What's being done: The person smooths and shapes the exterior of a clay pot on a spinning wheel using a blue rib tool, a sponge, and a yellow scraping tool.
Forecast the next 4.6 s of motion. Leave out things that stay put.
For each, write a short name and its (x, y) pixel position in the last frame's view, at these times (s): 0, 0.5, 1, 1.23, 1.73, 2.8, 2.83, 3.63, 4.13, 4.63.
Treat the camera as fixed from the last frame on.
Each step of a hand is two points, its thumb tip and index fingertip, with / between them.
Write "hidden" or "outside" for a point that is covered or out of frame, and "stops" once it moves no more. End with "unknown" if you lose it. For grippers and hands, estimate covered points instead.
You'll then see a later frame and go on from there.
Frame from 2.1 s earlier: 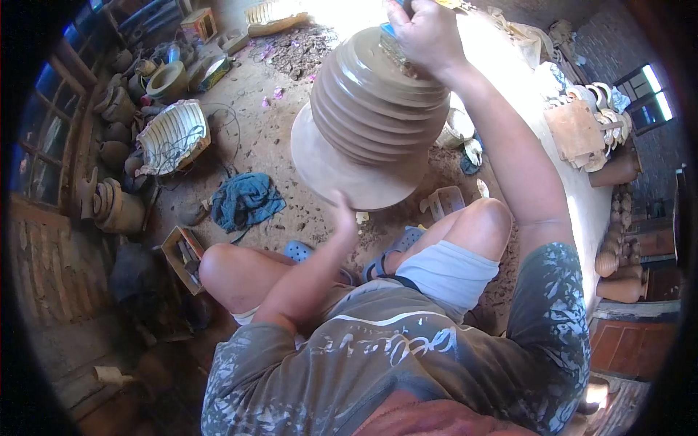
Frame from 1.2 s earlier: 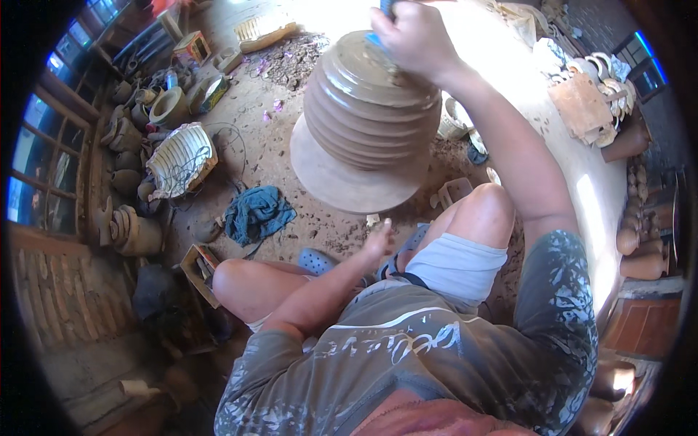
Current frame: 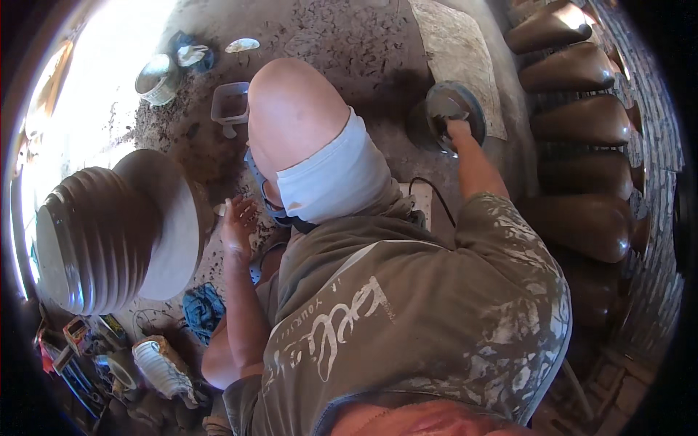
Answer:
ribbed clay pot: (96, 240) (96, 240) (98, 235) (97, 251) (98, 238) (96, 251) (97, 249) (96, 245) (97, 254) (102, 243)
round pottery wheel: (174, 234) (174, 234) (177, 242) (175, 256) (175, 244) (169, 260) (168, 260) (174, 254) (174, 260) (174, 261)
blue-handled brush: (447, 126) (457, 131) (428, 38) (236, 5) (96, 163) (115, 193) (114, 193) (138, 188) (146, 189) (159, 190)
left hand: (223, 200)/(241, 196) (217, 205)/(228, 203) (174, 308)/(179, 289) (188, 279)/(197, 268) (186, 275)/(192, 257) (200, 242)/(215, 226) (205, 232)/(223, 215) (191, 268)/(194, 250) (195, 268)/(200, 249) (198, 243)/(207, 229)
right hand: (441, 117)/(452, 122) (462, 113)/(470, 122) (427, 40)/(427, 37) (242, 6)/outside (97, 171)/(94, 162) (121, 198)/(113, 189) (121, 199)/(113, 191) (144, 199)/(136, 194) (152, 202)/(145, 194) (166, 205)/(159, 197)

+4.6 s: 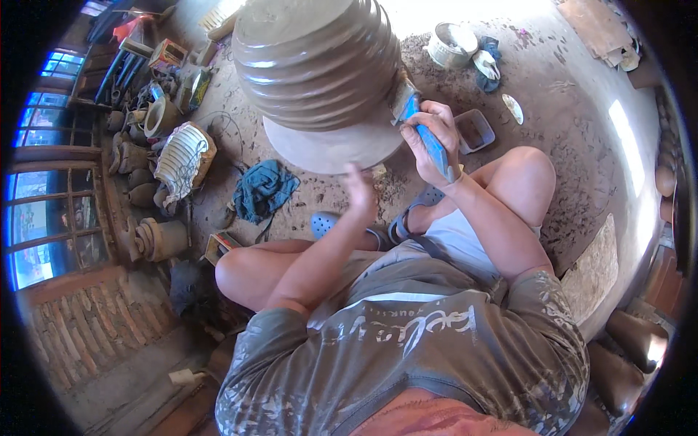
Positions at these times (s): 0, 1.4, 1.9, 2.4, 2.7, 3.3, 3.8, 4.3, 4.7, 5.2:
ribbed clay pot: (315, 59) (332, 60) (345, 50) (336, 46) (334, 44) (350, 38) (343, 40) (343, 42) (350, 35) (347, 41)
round pottery wheel: (333, 147) (334, 140) (342, 134) (339, 135) (343, 134) (353, 129) (353, 129) (344, 133) (356, 128) (350, 132)
blue-handled brush: (417, 118) (391, 144) (398, 143) (394, 143) (395, 146) (433, 1) outside outside outside outside
left hand: (351, 161)/(361, 161) (307, 159)/(322, 154) (317, 150)/(333, 149) (321, 154)/(328, 157) (325, 153)/(343, 150) (299, 145)/(315, 143) (315, 147)/(327, 149) (325, 155)/(331, 163) (302, 145)/(318, 146) (290, 141)/(301, 147)
right hand: (404, 130)/(411, 121) (376, 154)/(382, 145) (385, 154)/(390, 144) (380, 157)/(385, 148) (381, 152)/(385, 142) (416, 0)/outside outside outside outside outside

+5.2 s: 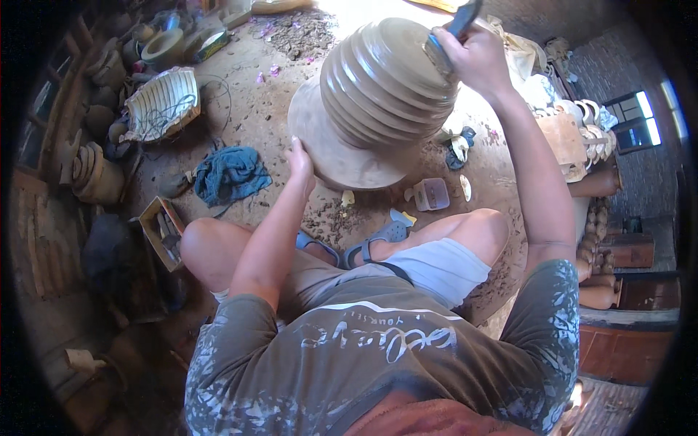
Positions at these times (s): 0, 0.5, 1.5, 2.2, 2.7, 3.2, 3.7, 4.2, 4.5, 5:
ribbed clay pot: (388, 84) (383, 84) (384, 84) (369, 80) (371, 81) (370, 76) (365, 81) (379, 84) stops
blue-handled brush: (449, 35) (465, 41) (458, 147) (441, 156) (435, 152) (430, 150) (423, 152) (429, 152) (428, 152) (467, 154)
left hand: (294, 139)/(292, 150) (283, 128)/(286, 137) (323, 171)/(328, 177) (287, 148)/(300, 147) (289, 146)/(303, 144) (287, 146)/(296, 145) (289, 152)/(295, 151) (290, 151)/(283, 157) (304, 150)/(285, 148) (316, 153)/(286, 139)
right hand: (437, 32)/(444, 35) (479, 33)/(477, 32) (453, 143)/(460, 138) (440, 146)/(437, 144) (447, 153)/(439, 146) (442, 151)/(434, 145) (436, 154)/(427, 148) (443, 155)/(435, 148) (441, 154)/(431, 145) (480, 156)/(473, 151)

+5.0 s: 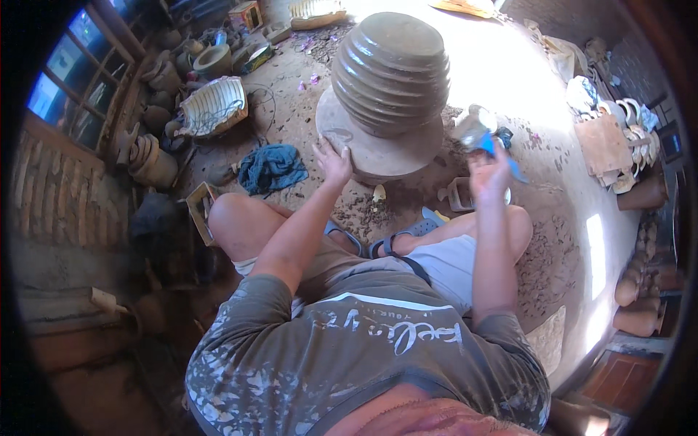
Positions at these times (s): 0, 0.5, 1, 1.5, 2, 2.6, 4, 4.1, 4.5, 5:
round pottery wheel: (375, 148) (396, 147) stops
blue-handled brush: (486, 142) (523, 242) (514, 271) stops
flat blue rib tool: (432, 216) (432, 216) (432, 216) (432, 216) (432, 216) (432, 216) (432, 216) (428, 216) (424, 221) (469, 189)
small pale square sponge: hidden (468, 288) (468, 288) (462, 291) (472, 281) (483, 269) (473, 232) stops
left hand: (345, 147)/(319, 134) (374, 175)/(351, 146) (364, 190)/(347, 151) (338, 179)/(326, 141) (310, 172)/(302, 138) (364, 186)/(342, 154) (345, 169)/(311, 147) (350, 174)/(315, 146) (334, 174)/(312, 135) (316, 152)/(292, 140)
right hand: (499, 142)/(493, 139) (517, 234)/(517, 235) (516, 274)/(518, 266) (458, 289)/(463, 302) (449, 291)/(453, 300) (480, 267)/(482, 270) (437, 232)/(438, 227) (432, 224)/(434, 218) (429, 232)/(427, 225) (469, 196)/(468, 198)

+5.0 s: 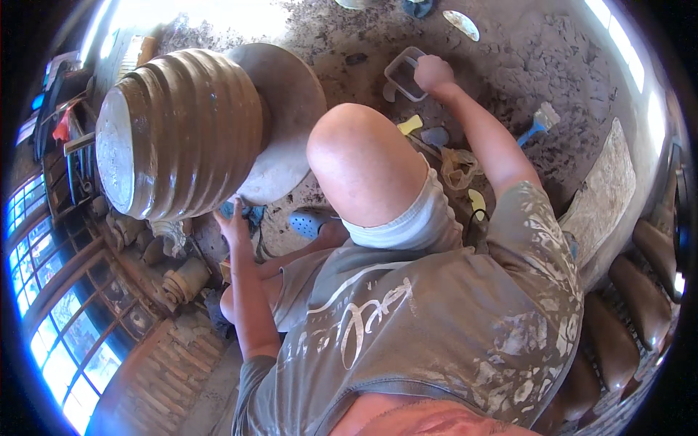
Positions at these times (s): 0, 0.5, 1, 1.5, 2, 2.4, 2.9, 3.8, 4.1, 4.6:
round pottery wheel: (286, 136) (286, 136) (286, 136) (264, 172) (267, 164) (259, 176) (260, 177) (258, 183) (263, 175) (258, 183)
flat blue rib tool: (411, 62) (403, 49) (389, 31) (88, 123) (90, 155) (102, 184) (105, 195) (117, 218) stops
left hand: (241, 200)/(222, 202) (272, 193)/(279, 193) (237, 191)/(247, 187) (264, 177)/(285, 161) (297, 168)/(320, 157) (242, 184)/(258, 171) (237, 183)/(253, 167) (234, 186)/(257, 168) (280, 178)/(302, 167) (275, 181)/(297, 172)
right hand: (420, 68)/(421, 68) (408, 78)/(409, 79) (405, 21)/(400, 25) (103, 93)/(103, 81) (98, 130)/(101, 123) (104, 154)/(103, 152) (111, 159)/(108, 162) (119, 170)/(115, 182) (120, 158)/(115, 175) (125, 160)/(118, 175)

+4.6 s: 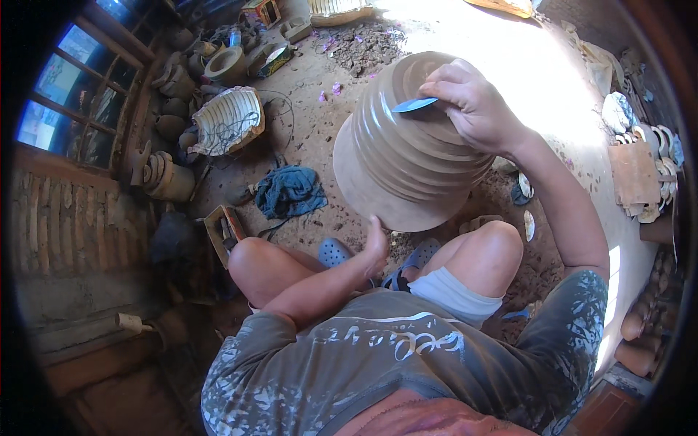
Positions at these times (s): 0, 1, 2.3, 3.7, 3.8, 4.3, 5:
ribbed clay pot: (421, 129) (422, 119) (426, 118) (439, 118) (444, 120) (434, 121) (428, 117)
round pottery wheel: (389, 203) (399, 201) (395, 198) (395, 191) (399, 192) (395, 192) (392, 193)
flat blue rib tool: (414, 105) (475, 50) (523, 28) (507, 21) (515, 18) (434, 55) (462, 69)
left hand: (370, 209)/(376, 218) (348, 187)/(342, 189) (355, 194)/(350, 202) (365, 202)/(362, 206) (368, 196)/(367, 201) (366, 201)/(365, 202) (355, 198)/(364, 205)
right hand: (443, 99)/(427, 91) (484, 56)/(473, 44) (523, 34)/(523, 26) (506, 24)/(509, 22) (514, 26)/(513, 24) (453, 62)/(447, 52) (463, 79)/(457, 71)

